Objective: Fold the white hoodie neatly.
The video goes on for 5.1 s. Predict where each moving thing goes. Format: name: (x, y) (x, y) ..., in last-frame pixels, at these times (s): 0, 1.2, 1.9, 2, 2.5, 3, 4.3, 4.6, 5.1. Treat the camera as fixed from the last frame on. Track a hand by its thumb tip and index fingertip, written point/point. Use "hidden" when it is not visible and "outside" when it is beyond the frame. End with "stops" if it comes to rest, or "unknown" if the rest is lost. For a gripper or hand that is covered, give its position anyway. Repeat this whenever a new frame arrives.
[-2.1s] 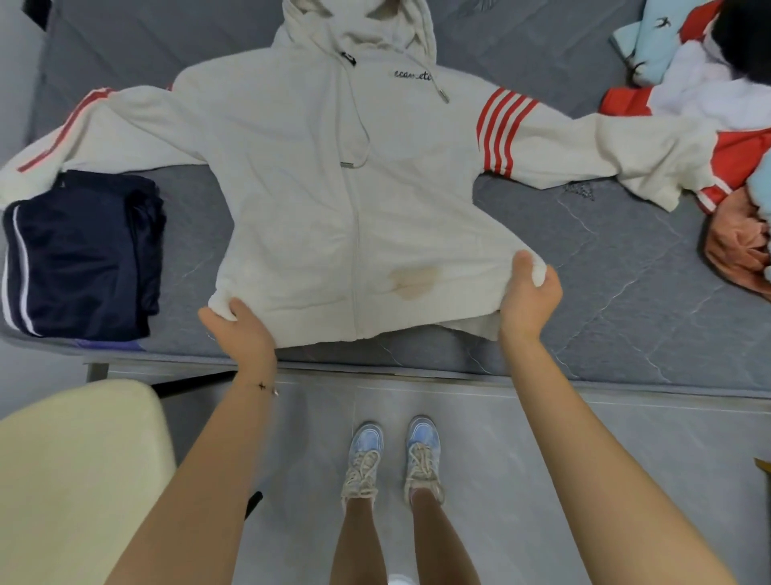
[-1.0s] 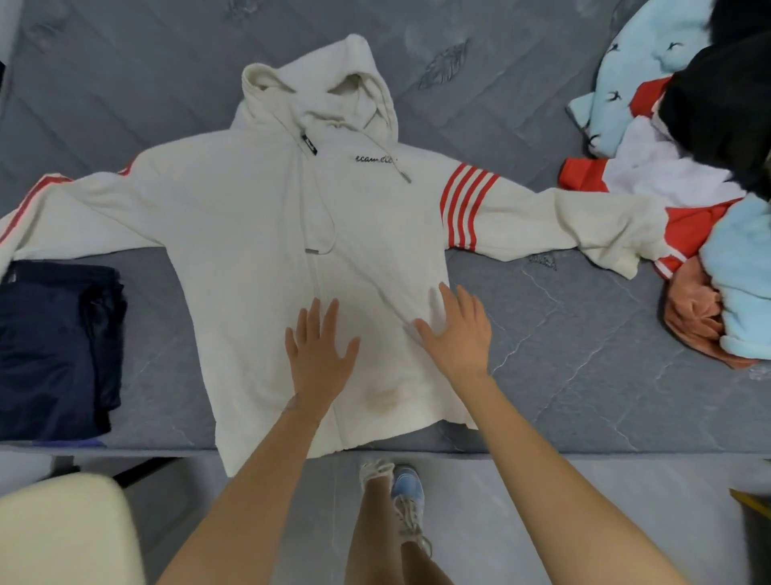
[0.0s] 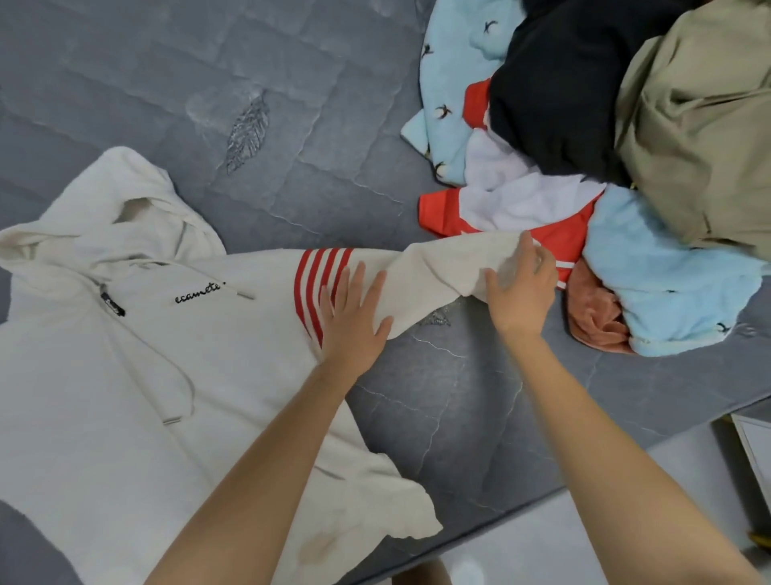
white hoodie with red stripes: (181, 404) (198, 420) (182, 421) (182, 420) (192, 410) (192, 410) (119, 435) (171, 419) (219, 404)
left hand: (390, 311)/(377, 265) (142, 358)/(146, 366) outside outside outside outside outside outside (7, 437)/(12, 425)
right hand: (490, 270)/(529, 234) (220, 332)/(216, 312) (170, 304)/(182, 297) (167, 304)/(174, 294) (28, 405)/(11, 361) outside outside outside (73, 369)/(40, 362)

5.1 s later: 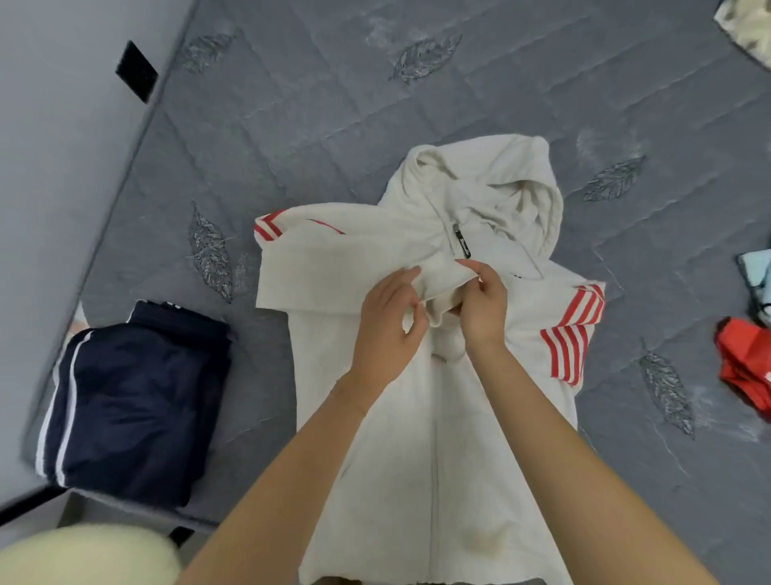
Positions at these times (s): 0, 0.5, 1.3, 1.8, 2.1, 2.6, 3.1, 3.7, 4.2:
white hoodie with red stripes: (434, 362) (439, 365) (440, 348) (443, 331) (442, 327) (446, 324) (463, 310) (447, 376) (440, 381)
left hand: (414, 303)/(415, 296) (486, 303)/(495, 281) (444, 286)/(443, 252) (434, 181)/(423, 139) (424, 181)/(434, 175) (437, 181)/(417, 180) (500, 127)/(513, 118) (432, 309)/(448, 289) (448, 323)/(447, 283)
right hand: (474, 284)/(455, 265) (588, 281)/(582, 286) (498, 279)/(517, 249) (533, 202)/(559, 173) (523, 189)/(517, 215) (519, 170)/(526, 190) (554, 150)/(556, 124) (509, 318)/(494, 295) (465, 337)/(483, 300)

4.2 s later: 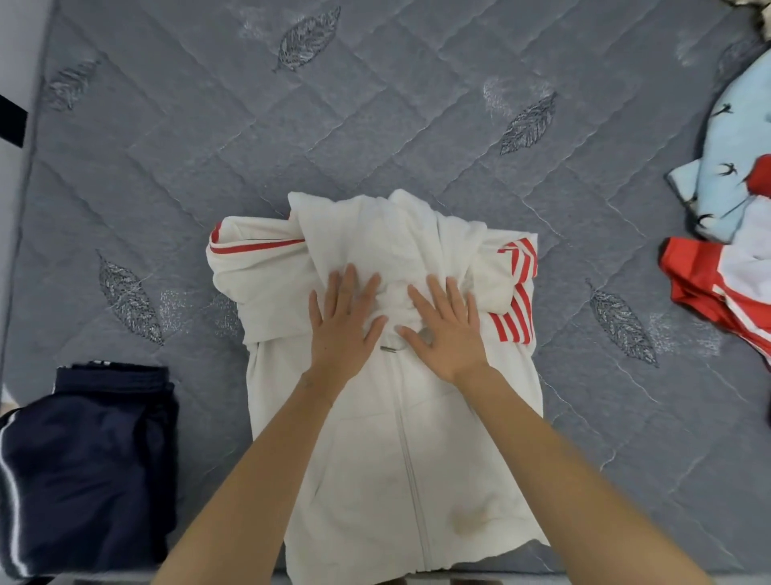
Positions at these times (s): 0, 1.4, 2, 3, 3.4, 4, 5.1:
white hoodie with red stripes: (392, 374) (401, 401) (404, 416) (373, 298) (381, 279) (392, 269) (378, 274)
left hand: (382, 316)/(372, 275) (365, 553)/(337, 513) (352, 563)/(348, 543) (220, 251)/(221, 238) (331, 239)/(312, 205) (310, 191)/(309, 195) (388, 289)/(384, 260)
right hand: (401, 325)/(412, 283) (495, 520)/(527, 461) (504, 528)/(503, 502) (516, 245)/(512, 247) (458, 221)/(487, 207) (515, 214)/(514, 219) (473, 224)/(485, 215)

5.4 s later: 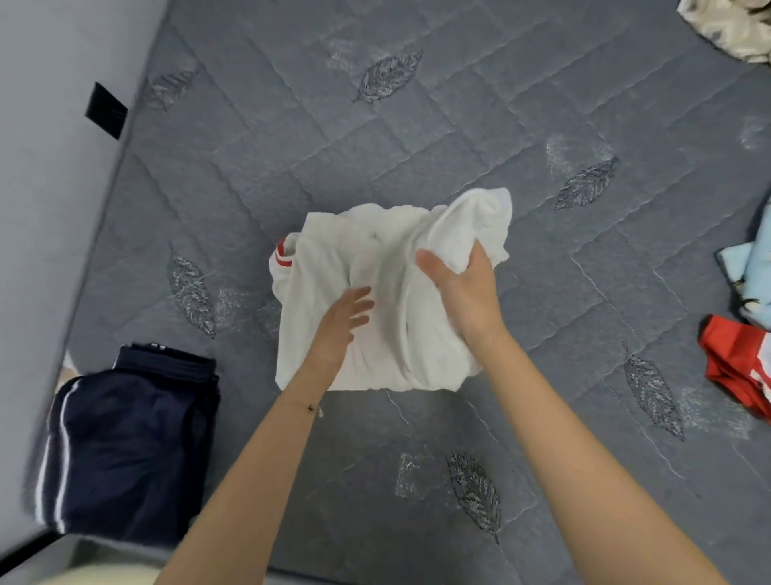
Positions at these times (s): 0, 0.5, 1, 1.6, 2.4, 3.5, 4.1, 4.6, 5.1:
white hoodie with red stripes: (385, 296) (355, 290) (350, 296) (349, 295) (359, 316) (402, 373) (377, 435) (205, 473) (80, 460)
left hand: (351, 286)/(377, 288) (305, 332)/(291, 316) (290, 331)/(270, 293) (267, 309)/(270, 339) (308, 325)/(310, 337) (359, 378)/(326, 360) (329, 445)/(286, 408) (82, 504)/(50, 453) outside
right hand: (420, 249)/(436, 231) (347, 311)/(328, 285) (336, 263)/(331, 229) (313, 227)/(320, 236) (354, 269)/(373, 234) (448, 371)/(471, 343) (421, 444)/(431, 417) (202, 505)/(234, 464) (67, 487)/(100, 458)

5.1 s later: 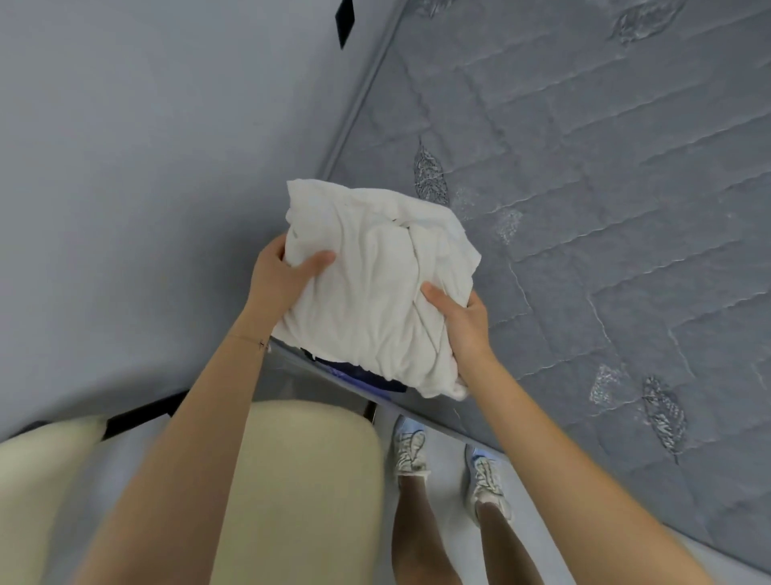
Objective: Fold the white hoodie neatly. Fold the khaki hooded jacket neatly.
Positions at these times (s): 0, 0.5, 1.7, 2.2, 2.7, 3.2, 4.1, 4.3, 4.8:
white hoodie with red stripes: (376, 287) (375, 296) (358, 275) stops
left hand: (333, 252)/(312, 241) (326, 265)/(305, 259) outside outside outside outside outside outside outside
right hand: (421, 288)/(430, 277) (409, 294)/(431, 288) outside outside outside outside outside outside outside

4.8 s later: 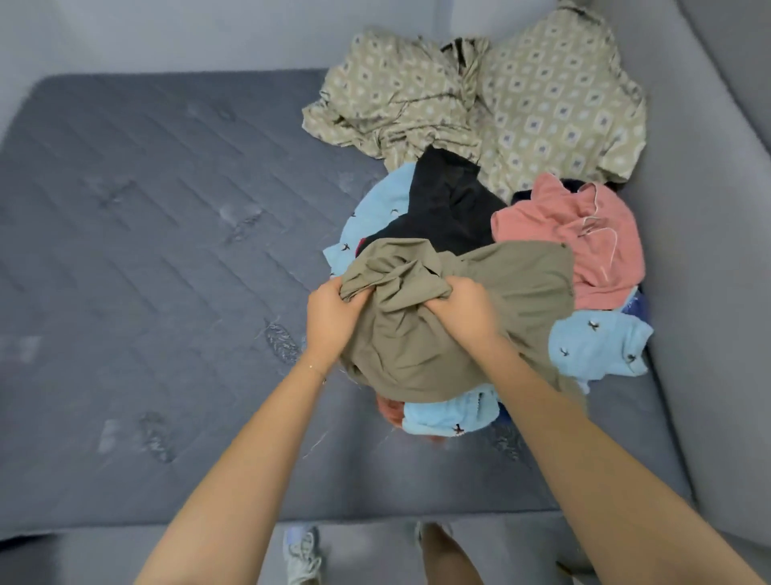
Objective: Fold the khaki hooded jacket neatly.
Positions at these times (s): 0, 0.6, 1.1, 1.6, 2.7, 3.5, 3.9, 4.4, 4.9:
khaki hooded jacket: (446, 314) (89, 403) (5, 384) outside (2, 354) outside outside outside outside
left hand: (368, 283)/(361, 302) outside/(5, 363) outside outside outside outside outside outside outside
right hand: (424, 295)/(443, 309) (50, 368)/(70, 366) outside/(7, 346) outside (14, 280)/(12, 300) outside outside outside outside

